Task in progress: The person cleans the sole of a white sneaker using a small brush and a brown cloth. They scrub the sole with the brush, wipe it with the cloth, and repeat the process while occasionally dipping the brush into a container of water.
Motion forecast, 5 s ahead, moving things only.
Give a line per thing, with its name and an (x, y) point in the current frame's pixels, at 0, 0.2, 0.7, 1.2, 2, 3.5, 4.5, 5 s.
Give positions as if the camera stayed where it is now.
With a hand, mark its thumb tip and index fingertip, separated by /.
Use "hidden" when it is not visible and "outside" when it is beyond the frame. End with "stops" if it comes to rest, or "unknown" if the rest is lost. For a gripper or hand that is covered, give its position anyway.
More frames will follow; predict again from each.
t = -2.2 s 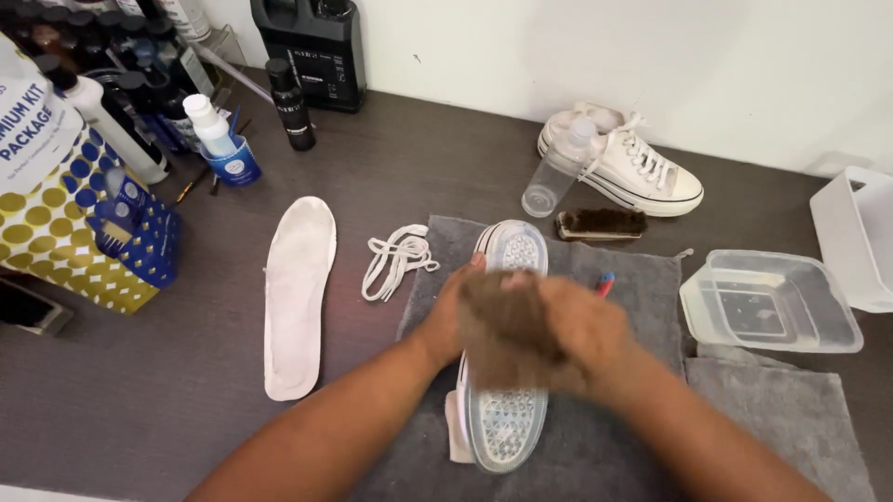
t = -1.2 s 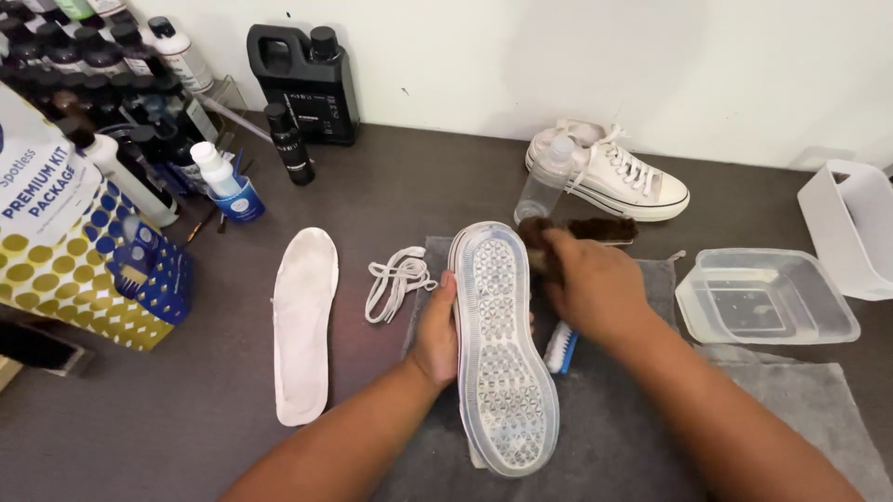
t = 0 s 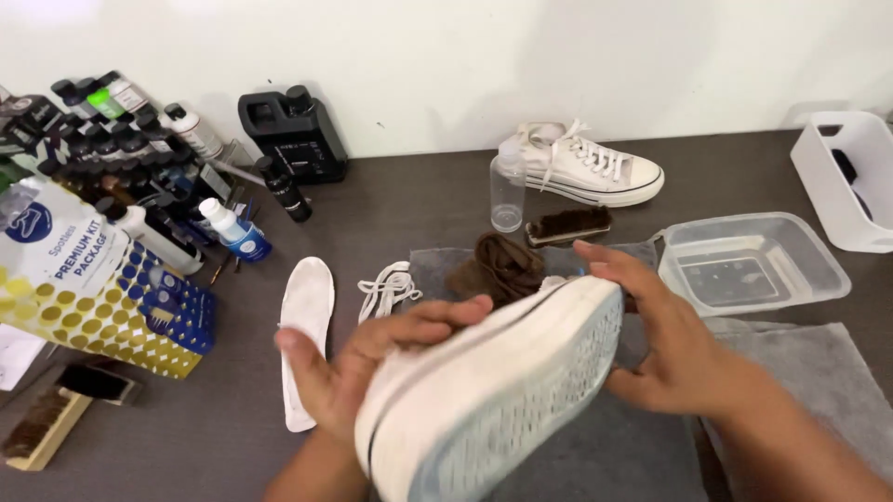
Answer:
white unlaced sneaker with translucent sole: (491, 390) (475, 397) (467, 354) (457, 317) (496, 377) (503, 404) stops
small blue and red scrub brush: (509, 327) (509, 327) (509, 327) (536, 298) (572, 287) (554, 341) (578, 280) (557, 318)
left hand: (303, 328)/(458, 312) (460, 334)/(511, 321) (438, 293)/(497, 306) (428, 262)/(473, 266) (477, 314)/(534, 329) (520, 345)/(517, 341) (528, 359)/(534, 341) (530, 364)/(540, 352)
right hand: (589, 365)/(590, 267) (594, 369)/(555, 291) (584, 322)/(556, 284) (561, 312)/(559, 303) (603, 292)/(596, 295) (555, 333)/(573, 336) (583, 284)/(596, 293) (563, 310)/(575, 318)

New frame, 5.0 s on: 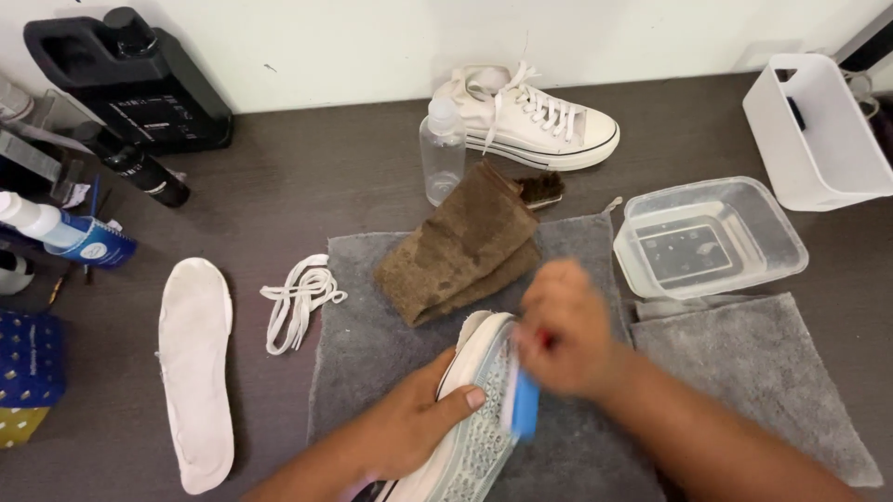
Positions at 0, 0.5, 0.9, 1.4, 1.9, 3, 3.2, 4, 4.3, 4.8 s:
white unlaced sneaker with translucent sole: (460, 430) (465, 425) (473, 426) (474, 428) (462, 432) (470, 416) (472, 407) (470, 387) stops
small blue and red scrub brush: (525, 392) (524, 379) (525, 354) (528, 321) (485, 404) (795, 209) (782, 210) (694, 238) (691, 241) (684, 241)
left hand: (484, 391)/(494, 360) (461, 362)/(461, 345) (465, 358)/(490, 348) (466, 360)/(489, 347) (461, 360)/(481, 343) (450, 349)/(468, 341) (450, 347)/(477, 337) (427, 340)/(462, 345) (434, 347)/(459, 344) (437, 344)/(460, 342)
right hand: (521, 325)/(534, 330) (522, 317)/(536, 327) (522, 301)/(542, 312) (529, 272)/(544, 290) (492, 327)/(504, 334) (818, 235)/(799, 228) (806, 257)/(817, 226) (729, 263)/(723, 248) (731, 267)/(718, 251) (728, 268)/(709, 253)

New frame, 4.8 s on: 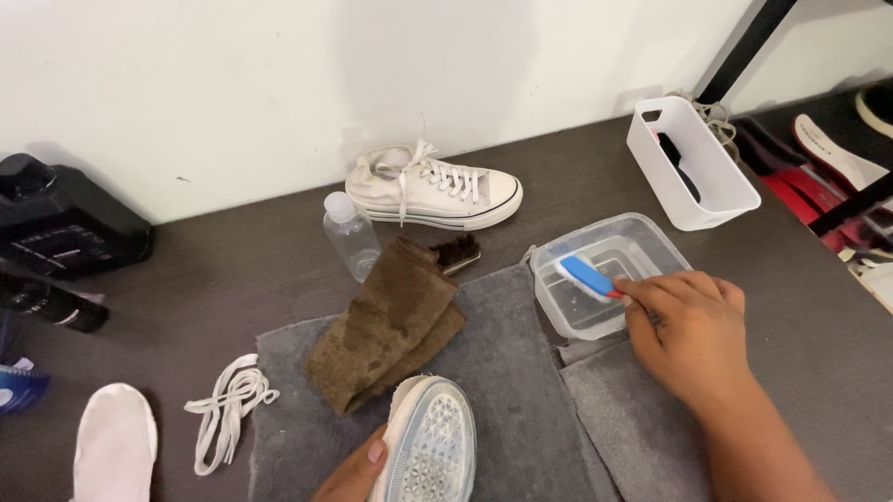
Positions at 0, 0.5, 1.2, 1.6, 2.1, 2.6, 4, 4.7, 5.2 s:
small blue and red scrub brush: (593, 279) (591, 281) (592, 281) (592, 281) (597, 270) (610, 251) (640, 246) (630, 249) (624, 263)
right hand: (634, 299)/(617, 286) (633, 299)/(615, 288) (633, 299)/(615, 289) (633, 299)/(617, 287) (644, 292)/(628, 280) (652, 289)/(649, 259) (658, 301)/(675, 284) (654, 296)/(712, 245) (648, 298)/(682, 254)

